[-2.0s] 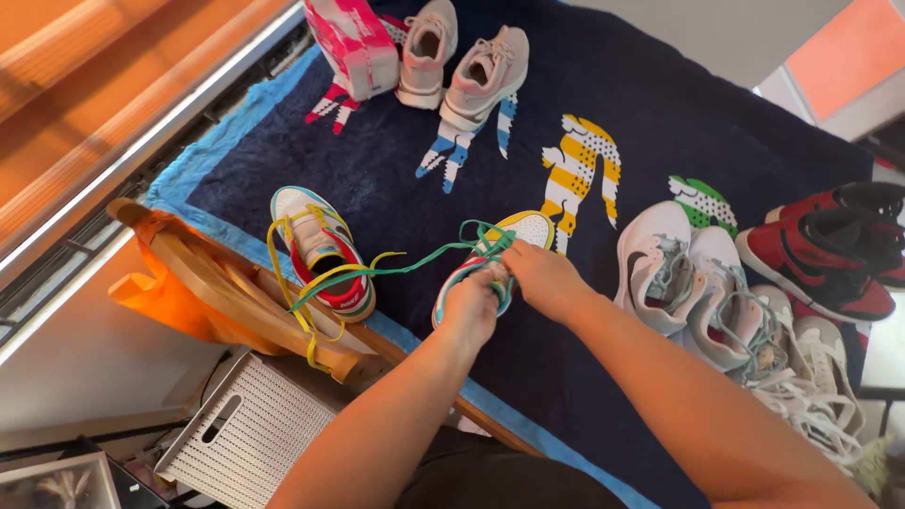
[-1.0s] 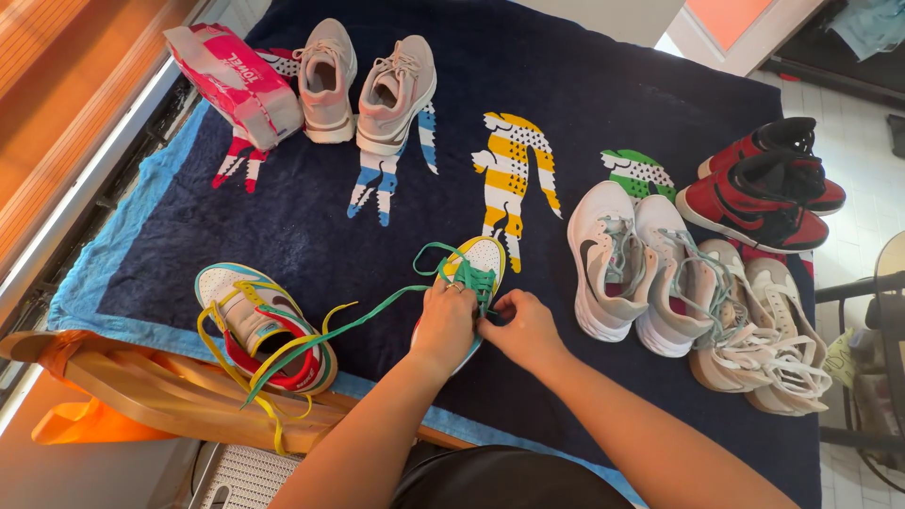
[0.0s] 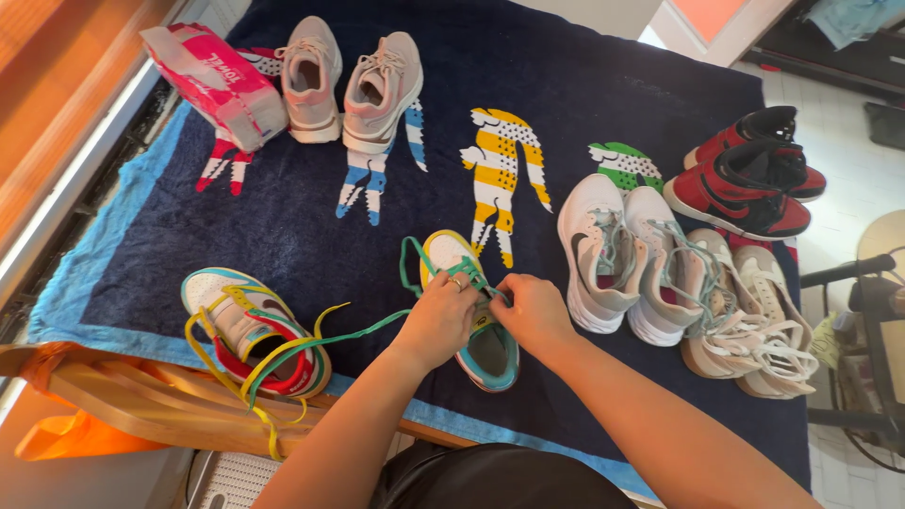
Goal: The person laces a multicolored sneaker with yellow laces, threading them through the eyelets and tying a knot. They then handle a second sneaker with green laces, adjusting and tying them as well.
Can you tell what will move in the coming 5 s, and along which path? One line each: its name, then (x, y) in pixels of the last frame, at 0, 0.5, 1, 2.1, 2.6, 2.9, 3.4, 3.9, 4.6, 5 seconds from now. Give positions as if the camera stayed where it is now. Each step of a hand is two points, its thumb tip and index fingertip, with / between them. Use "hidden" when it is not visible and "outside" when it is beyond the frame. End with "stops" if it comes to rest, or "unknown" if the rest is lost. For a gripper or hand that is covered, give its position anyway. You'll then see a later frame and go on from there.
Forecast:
green shoelace: (461, 277) (433, 299) (431, 286) (440, 287) (449, 288) (439, 286) (479, 287) (460, 284) (460, 285) (474, 286)
left hand: (472, 311)/(479, 303) (399, 279)/(385, 264) (454, 318)/(445, 307) (450, 315)/(444, 310) (452, 319)/(444, 305) (450, 318)/(445, 306) (453, 320)/(435, 301) (450, 316)/(443, 301) stops
right hand: (494, 302)/(502, 297) (501, 316)/(497, 286) (467, 313)/(466, 306) (476, 302)/(474, 295) (480, 304)/(474, 290) (465, 305)/(461, 298) (547, 274)/(548, 270) (457, 314)/(458, 313) (460, 325)/(459, 313) (514, 275)/(520, 274)

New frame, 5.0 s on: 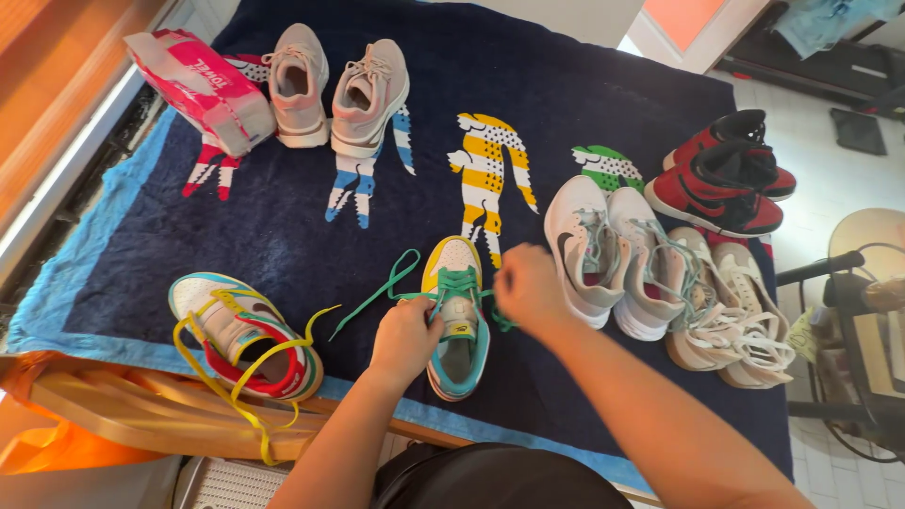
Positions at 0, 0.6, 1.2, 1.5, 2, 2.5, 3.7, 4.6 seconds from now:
green shoelace: (461, 286) (456, 287) (464, 315) (462, 322) (464, 317) (475, 296) (464, 304) (477, 293)
left hand: (440, 315)/(433, 307) (443, 309)/(441, 305) (448, 306)/(441, 291) (449, 309)/(452, 297) (450, 315)/(453, 297) (452, 325)/(452, 303) (447, 318)/(449, 298) (451, 322)/(448, 293)
right hand: (500, 274)/(506, 273) (468, 308)/(480, 298) (478, 313)/(470, 306) (470, 314)/(468, 308) (475, 309)/(466, 303) (507, 244)/(503, 234) (479, 281)/(470, 271) (464, 310)/(469, 309)

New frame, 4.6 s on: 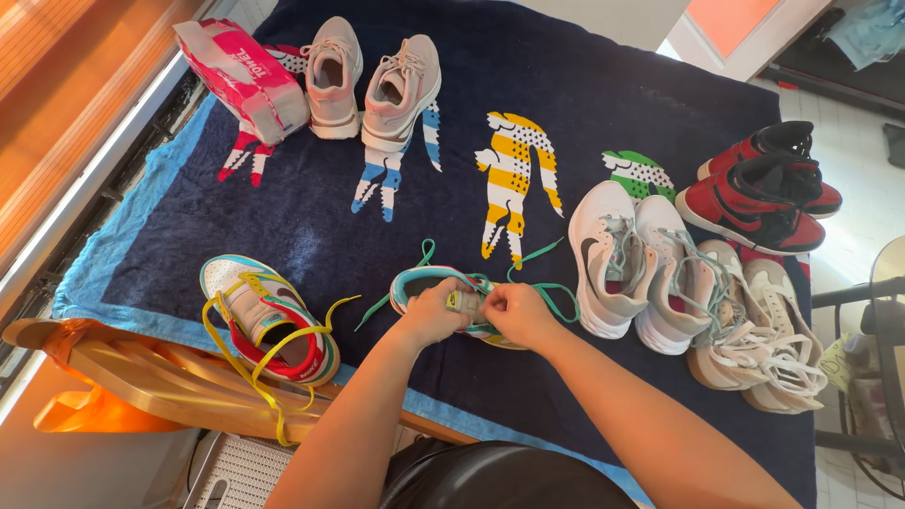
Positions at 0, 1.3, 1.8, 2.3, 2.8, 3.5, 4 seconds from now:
multicolored sneaker with teal collar and yellow toe: (467, 305) (466, 296) (459, 294) (442, 290) (444, 286) (450, 281) (430, 304)
green shoelace: (498, 294) (497, 298) (483, 285) (473, 283) (456, 259) (486, 284) (469, 317)
left hand: (470, 322)/(468, 292) (472, 310)/(465, 283) (464, 311)/(446, 285) (447, 305)/(430, 282) (436, 267)/(433, 270) (440, 270)/(440, 267) (451, 331)/(446, 315)
right hand: (484, 310)/(488, 309) (509, 301)/(516, 304) (504, 342)/(506, 336) (494, 305)/(500, 298) (455, 279)/(458, 281) (516, 291)/(517, 288) (462, 310)/(457, 306)

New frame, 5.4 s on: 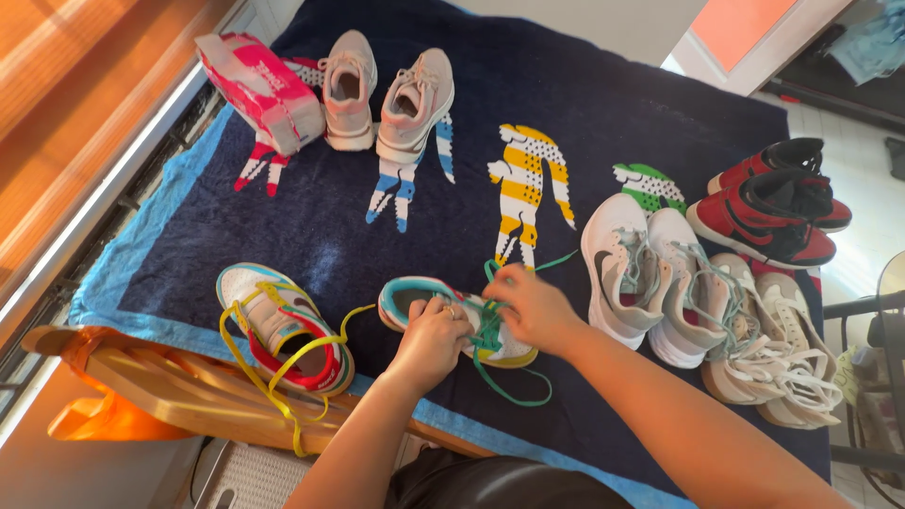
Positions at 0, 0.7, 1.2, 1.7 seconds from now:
green shoelace: (491, 328) (486, 321) (511, 293) (515, 292)
left hand: (465, 340)/(471, 334) (461, 341)/(468, 335) (461, 342)/(469, 337) (459, 315)/(469, 297)
right hand: (507, 313)/(492, 298) (498, 320)/(491, 310) (560, 267)/(559, 254) (469, 335)/(488, 332)

